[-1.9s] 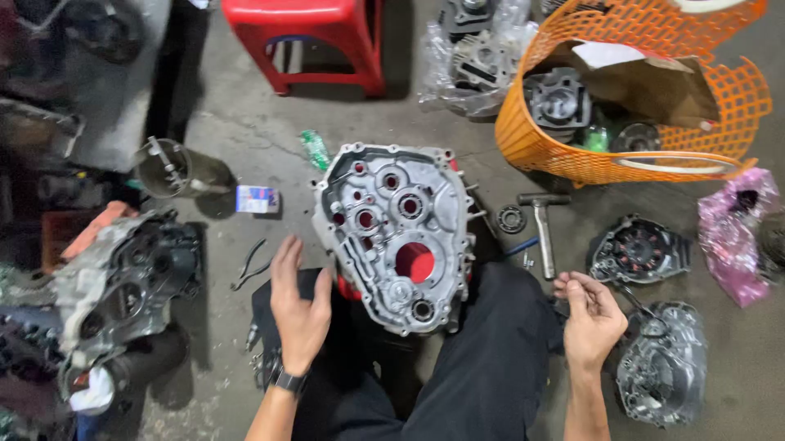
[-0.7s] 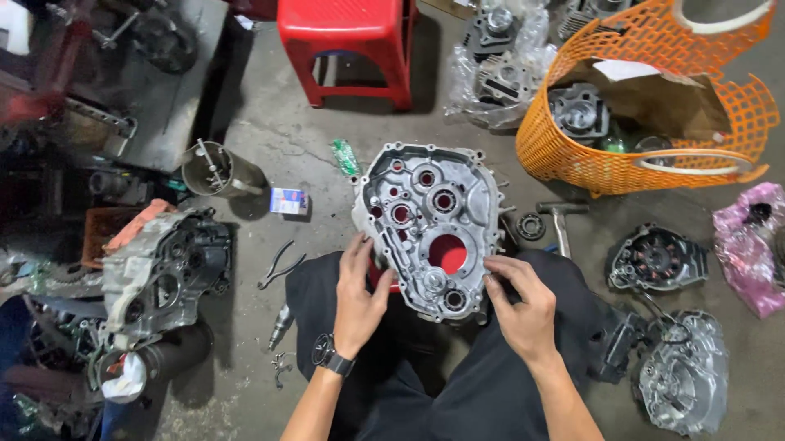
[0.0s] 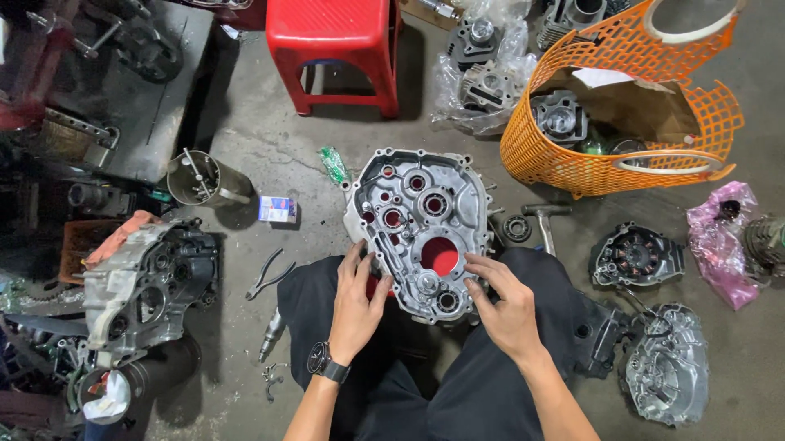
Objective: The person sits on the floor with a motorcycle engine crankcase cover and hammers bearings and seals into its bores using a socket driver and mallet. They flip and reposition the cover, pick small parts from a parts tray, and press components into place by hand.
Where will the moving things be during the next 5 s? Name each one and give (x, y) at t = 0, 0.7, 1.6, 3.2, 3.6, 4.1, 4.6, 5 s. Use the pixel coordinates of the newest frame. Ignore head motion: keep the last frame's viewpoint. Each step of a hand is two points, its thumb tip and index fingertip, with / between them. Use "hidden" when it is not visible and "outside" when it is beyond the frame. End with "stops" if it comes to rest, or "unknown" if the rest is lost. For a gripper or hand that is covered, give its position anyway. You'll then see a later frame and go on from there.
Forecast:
silver crankcase half with bearing bores: (420, 234) (419, 230) (428, 231) (452, 246) stops
steel hammer: (545, 223) (545, 223) (545, 223) (545, 223) (557, 241) (665, 274) (538, 207) (526, 202)
steel driver rod: hidden hidden hidden hidden (398, 244) (463, 214) (471, 207) (469, 205)
left hand: (389, 279)/(373, 252) (389, 274)/(375, 250) (260, 305)/(257, 295) unknown
right hand: (466, 282)/(467, 265) (471, 277)/(471, 261) (460, 275)/(461, 260) (566, 378)/(576, 382) (554, 266)/(565, 260) (649, 293)/(660, 273) (532, 226)/(530, 188) (523, 216)/(523, 187)

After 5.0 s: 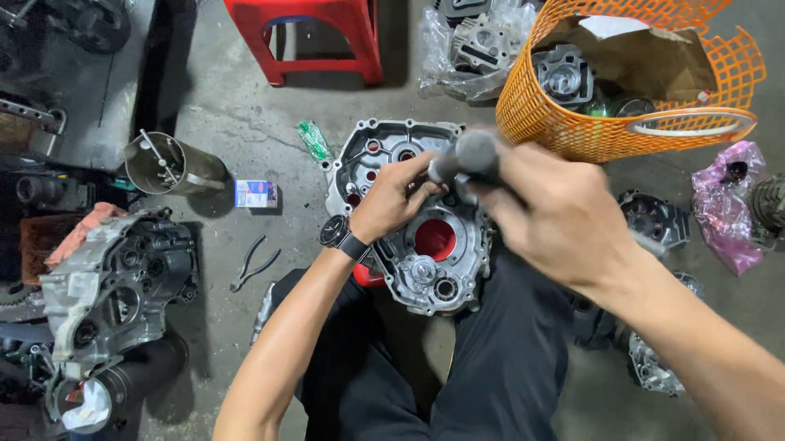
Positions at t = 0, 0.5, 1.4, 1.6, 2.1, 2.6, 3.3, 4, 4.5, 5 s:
steel hammer: (488, 169) (510, 166) (491, 178) (488, 168) (480, 171) (515, 150) (535, 116) (509, 173) (490, 155) (526, 159)
right hand: (484, 187)/(483, 151) (487, 188)/(491, 135) (473, 194)/(466, 146) (470, 181)/(470, 147) (468, 184)/(468, 154) (505, 183)/(527, 167) (523, 166)/(538, 153) (493, 194)/(491, 142) (486, 183)/(488, 145) (507, 186)/(513, 134)

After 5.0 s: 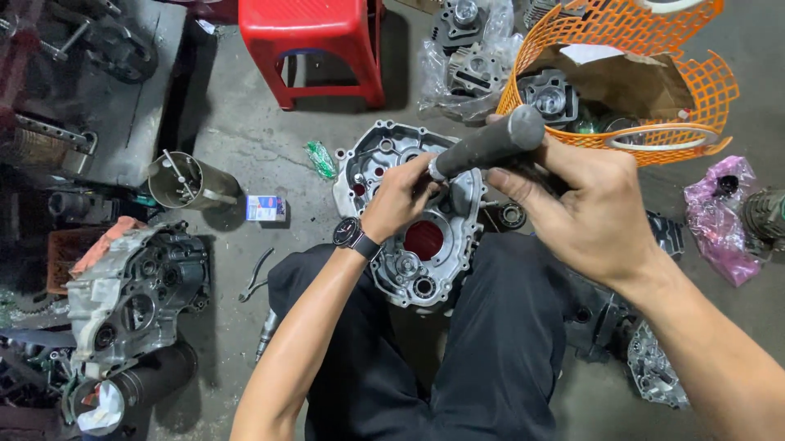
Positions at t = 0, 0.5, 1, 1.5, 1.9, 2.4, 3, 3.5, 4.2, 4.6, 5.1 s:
steel hammer: (509, 153) (475, 166) (520, 139) (510, 157) (556, 125) (506, 152) (489, 160) (475, 173) (479, 167) (478, 169) (466, 181)
right hand: (494, 177)/(498, 132) (471, 183)/(477, 151) (518, 183)/(529, 142) (501, 188)/(499, 150) (536, 169)/(548, 111) (498, 178)/(499, 142) (483, 186)/(478, 148) (489, 186)/(499, 155) (474, 189)/(473, 150) (477, 184)/(479, 148) (466, 187)/(476, 163)

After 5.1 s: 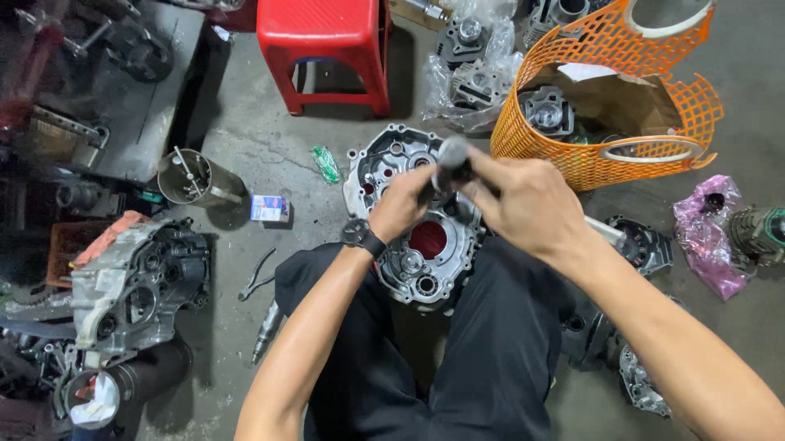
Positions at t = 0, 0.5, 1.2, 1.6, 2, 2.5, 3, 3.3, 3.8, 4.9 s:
steel hammer: (469, 174) (499, 158) (485, 185) (479, 190) (475, 192) (453, 176) (491, 103) (431, 166) (449, 172) (498, 182)
steel driver rod: (437, 184) (382, 168) (384, 182) (393, 185) (396, 184) (400, 182) (404, 181) (399, 180) (401, 186) (390, 238)
left hand: (433, 193)/(439, 165) (387, 183)/(397, 154) (384, 193)/(388, 167) (393, 196)/(396, 169) (393, 195)/(397, 167) (400, 196)/(402, 166) (403, 195)/(404, 164) (402, 192)/(405, 165) (400, 200)/(402, 169) (383, 247)/(402, 223)
right hand: (469, 180)/(478, 157) (491, 181)/(498, 132) (483, 205)/(490, 158) (474, 211)/(480, 164) (471, 212)/(475, 170) (452, 198)/(451, 151) (478, 154)/(490, 132) (430, 191)/(426, 162) (446, 193)/(442, 151) (487, 203)/(497, 155)

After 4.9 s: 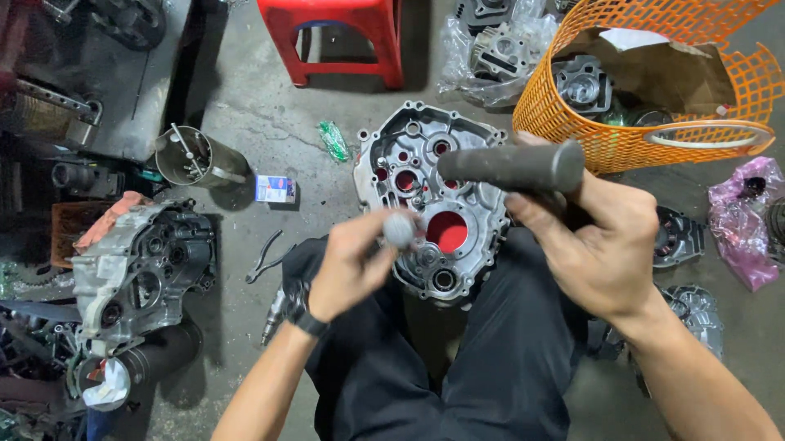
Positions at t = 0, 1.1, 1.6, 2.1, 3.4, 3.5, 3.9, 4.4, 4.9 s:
steel hammer: (521, 174) (525, 335) (519, 345) (558, 378) (536, 331) (545, 342) (511, 326) (518, 335) (528, 349)
steel driver rod: (397, 230) (453, 283) (453, 276) (449, 275) (450, 272) (451, 274) (444, 263) stops
left hand: (390, 239)/(410, 215) (447, 296)/(462, 268) (443, 288)/(457, 261) (442, 288)/(457, 260) (440, 284)/(459, 259) (441, 284)/(458, 258) (439, 284)/(457, 257) (441, 284)/(455, 257) (439, 279)/(455, 253)
right hand: (508, 197)/(521, 143) (544, 351)/(512, 291) (514, 353)/(502, 293) (552, 358)/(536, 300) (527, 341)/(514, 279) (541, 343)/(535, 282) (512, 330)/(487, 273) (518, 332)/(501, 275) (523, 337)/(498, 282)

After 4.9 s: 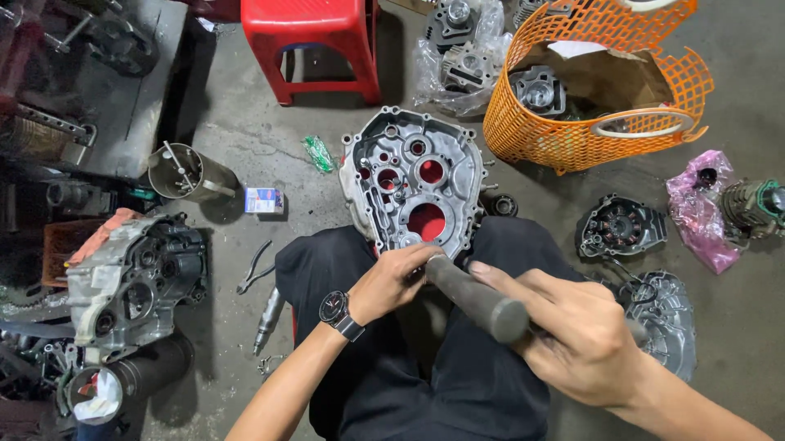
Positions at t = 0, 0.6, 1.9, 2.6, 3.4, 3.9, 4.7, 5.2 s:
silver crankcase half with bearing bores: (413, 195) (413, 195) (413, 195) (413, 195) (411, 175) (416, 182) stops
steel hammer: (497, 304) (534, 281) (581, 196) (545, 204) stops
steel driver rod: (433, 263) (421, 258) (383, 254) hidden hidden hidden hidden hidden
left hand: (428, 278)/(443, 252) (420, 276)/(435, 249) (411, 274)/(407, 244) (346, 240)/(341, 214) (318, 146)/(316, 139) (282, 208)/(289, 199) (303, 320)/(298, 311) (317, 333)/(305, 304)
right hand: (504, 318)/(477, 264) (525, 302)/(528, 255) (553, 208)/(553, 195) (493, 261)/(492, 250) (478, 178)/(482, 164) (551, 215)/(533, 216) (518, 324)/(529, 323) (466, 336)/(468, 329)

